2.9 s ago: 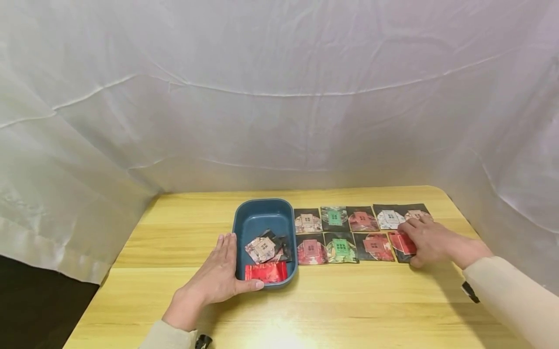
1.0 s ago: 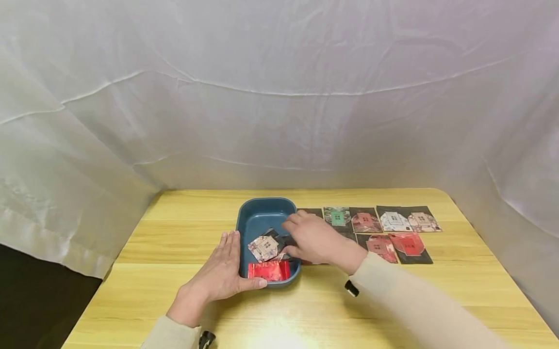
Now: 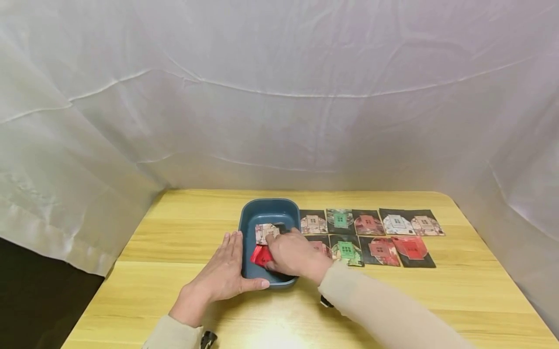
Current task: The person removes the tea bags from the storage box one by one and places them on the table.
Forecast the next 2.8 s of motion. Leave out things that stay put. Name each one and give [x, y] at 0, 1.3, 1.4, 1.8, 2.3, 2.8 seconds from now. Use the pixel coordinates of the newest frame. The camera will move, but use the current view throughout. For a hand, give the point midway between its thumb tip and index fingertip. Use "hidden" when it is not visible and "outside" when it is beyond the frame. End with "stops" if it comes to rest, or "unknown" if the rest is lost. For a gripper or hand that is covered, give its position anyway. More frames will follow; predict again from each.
shiny red foil tea packet: [264, 258] [264, 263] [264, 263] [260, 257] [264, 251] [296, 237]
right hand: [270, 255] [268, 262] [269, 263] [264, 256] [267, 251] [298, 238]

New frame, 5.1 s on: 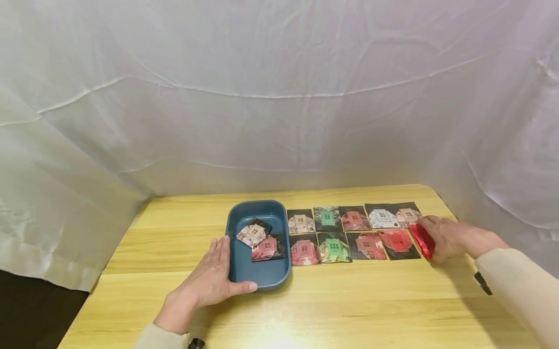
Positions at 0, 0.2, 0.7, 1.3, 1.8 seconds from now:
right hand: [429, 240] [428, 240] [423, 234] [355, 222] [298, 213]

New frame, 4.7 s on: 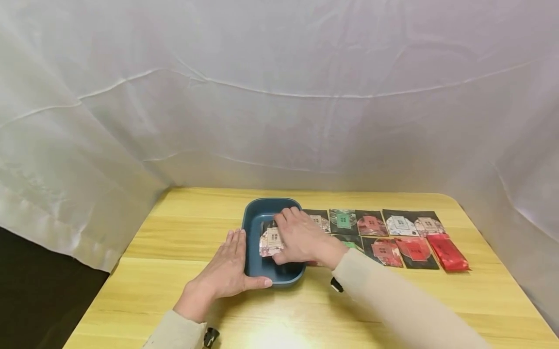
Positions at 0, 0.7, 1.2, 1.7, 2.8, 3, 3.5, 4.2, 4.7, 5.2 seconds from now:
black tea bag with pale pink house print: [273, 238] [309, 232] [340, 247] [331, 281] [320, 287] stops
right hand: [277, 237] [314, 232] [342, 247] [334, 280] [323, 286] [322, 281] [307, 238] [284, 247] [284, 251] [278, 247]

